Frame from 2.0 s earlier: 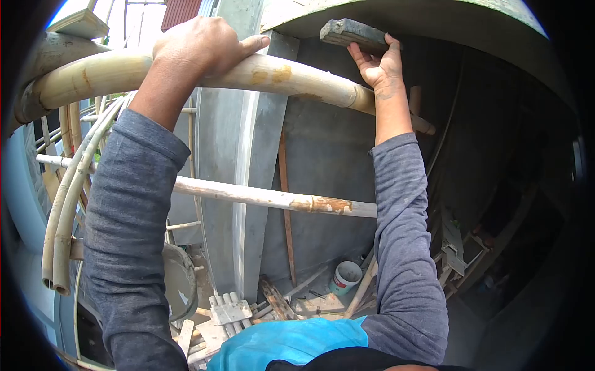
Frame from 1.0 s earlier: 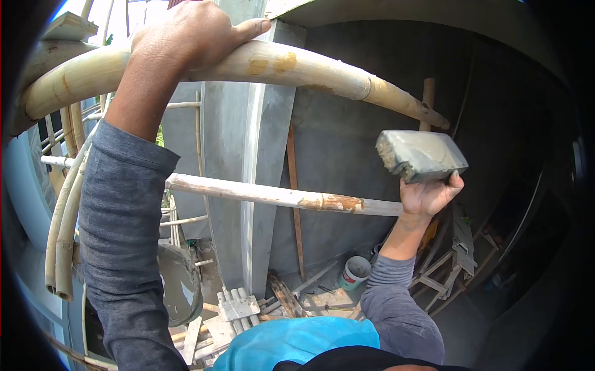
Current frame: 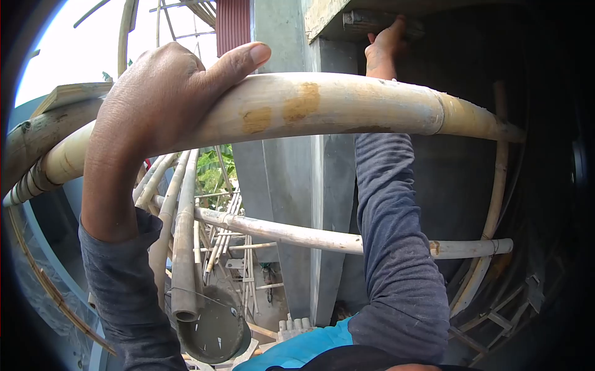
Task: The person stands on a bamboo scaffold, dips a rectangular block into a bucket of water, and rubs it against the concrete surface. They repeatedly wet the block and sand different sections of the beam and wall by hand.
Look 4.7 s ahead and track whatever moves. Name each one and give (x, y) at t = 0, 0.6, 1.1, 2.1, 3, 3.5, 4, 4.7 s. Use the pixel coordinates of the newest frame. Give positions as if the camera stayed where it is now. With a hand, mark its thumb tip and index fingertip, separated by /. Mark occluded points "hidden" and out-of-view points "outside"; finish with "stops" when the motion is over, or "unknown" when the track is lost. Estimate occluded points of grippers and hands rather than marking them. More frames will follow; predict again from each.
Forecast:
gray rectangular sanding block: (383, 23) (407, 8) (421, 6) (341, 32) (357, 30) (414, 36) (439, 30) (377, 25)
left hand: (202, 98)/(265, 49) (201, 96)/(265, 50) (206, 93)/(266, 51) (204, 99)/(271, 52) (203, 96)/(271, 50) (204, 90)/(271, 47) (211, 92)/(275, 45) (214, 88)/(273, 47)
right hand: (400, 13)/(403, 25) (425, 9)/(430, 14) outside (333, 46)/(344, 19) (355, 40)/(373, 14) (394, 37)/(436, 25) (416, 30)/(460, 24) (363, 37)/(391, 13)

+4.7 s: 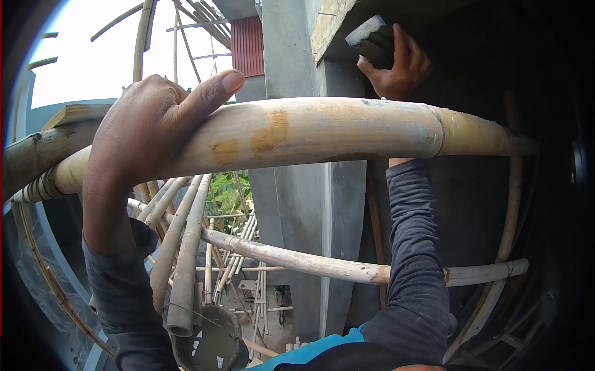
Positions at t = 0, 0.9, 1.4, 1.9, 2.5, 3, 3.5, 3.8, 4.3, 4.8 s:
gray rectangular sanding block: (374, 41) (377, 71) (377, 58) (365, 60) (349, 77) (355, 53) (356, 65) (344, 48) (345, 62) (311, 26)
left hand: (202, 117)/(248, 74) (218, 117)/(242, 82) (232, 118)/(222, 93) (229, 86)/(193, 131) (221, 92)/(193, 132) (234, 92)/(196, 131) (235, 107)/(195, 124) (236, 109)/(184, 133) (238, 111)/(186, 136) (235, 110)/(179, 134)
right hand: (361, 56)/(386, 27) (393, 66)/(396, 66) (405, 48)/(396, 49) (387, 59)/(379, 55) (373, 74)/(365, 69) (380, 49)/(370, 46) (379, 59)/(378, 57) (366, 45)/(361, 45) (370, 68)/(359, 70) (326, 28)/(322, 31)

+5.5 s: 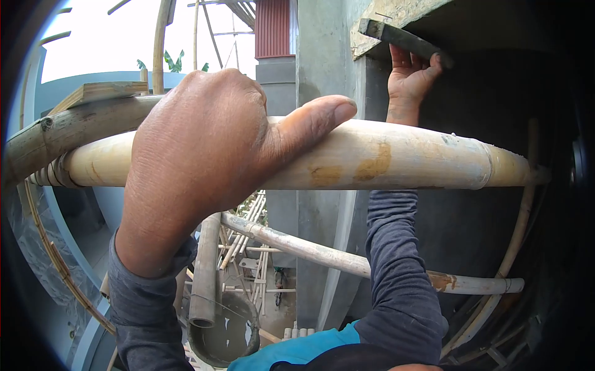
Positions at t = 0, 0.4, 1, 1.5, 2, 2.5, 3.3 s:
gray rectangular sanding block: (405, 41) (388, 57) (495, 61) (426, 50) (417, 47) (432, 45) (365, 51)
left hand: (327, 131)/(273, 121) (294, 125)/(319, 98) (286, 130)/(286, 98) (268, 119)/(346, 96) (316, 130)/(257, 126) (296, 126)/(313, 99) (348, 104)/(256, 139)
right hand: (436, 57)/(424, 43) (415, 56)/(404, 52) (520, 96)/(502, 61) (458, 61)/(443, 52) (403, 44)/(445, 48) (430, 36)/(463, 55) (399, 50)/(382, 43)

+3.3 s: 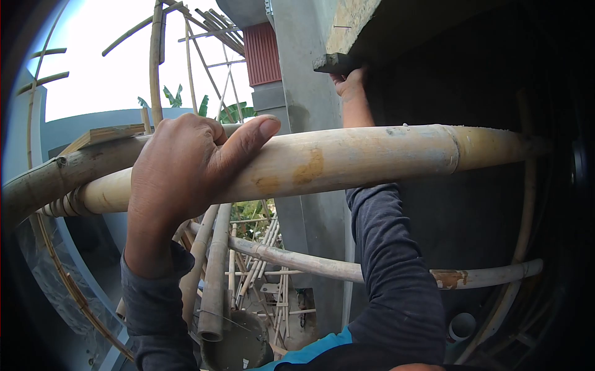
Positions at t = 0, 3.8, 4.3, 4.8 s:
gray rectangular sanding block: (338, 64) hidden (239, 347) (243, 336)

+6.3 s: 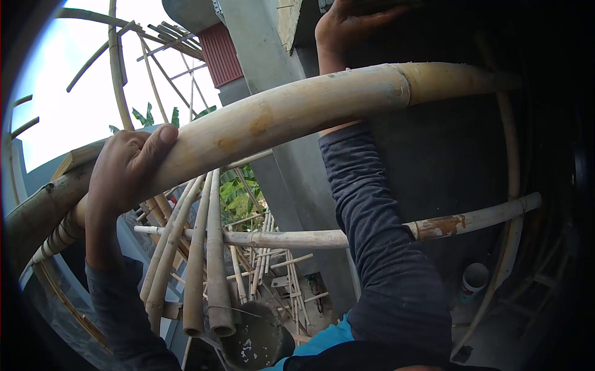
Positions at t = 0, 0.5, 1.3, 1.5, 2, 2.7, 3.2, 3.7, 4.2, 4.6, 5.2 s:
gray rectangular sanding block: (338, 96) (359, 6) outside outside outside outside outside (392, 103) (393, 187) (404, 196) (406, 195)
left hand: (171, 123)/(160, 166) (169, 126)/(161, 166) (173, 127)/(158, 167) (172, 127)/(158, 168) (175, 131)/(159, 166) (178, 131)/(160, 165) (176, 127)/(158, 165) (170, 130)/(164, 162) (291, 210)/(279, 178) (498, 270)/(489, 251) (454, 354)/(475, 317)
right hand: outside/(405, 11) outside/(393, 11) outside/(367, 3) outside outside outside outside (344, 44)/(354, 47) (392, 177)/(401, 170) (404, 192)/(417, 183) (405, 192)/(420, 184)

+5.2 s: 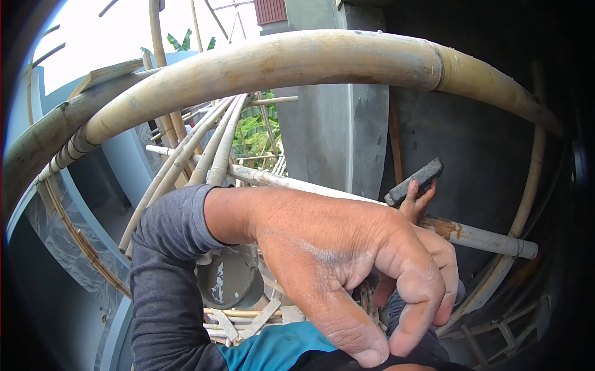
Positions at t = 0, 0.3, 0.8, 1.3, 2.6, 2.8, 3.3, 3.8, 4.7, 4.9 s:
gray rectangular sanding block: (414, 182) (415, 181) (418, 179) (414, 184) hidden hidden hidden (481, 220) outside outside
left hand: (370, 370)/(415, 341) (322, 366)/(397, 320) outside/(307, 368) (298, 343)/(300, 327) (239, 42)/(208, 69) (238, 42)/(213, 67) (239, 43)/(215, 69) (239, 44)/(211, 66) (234, 35)/(202, 72) (231, 34)/(201, 73)

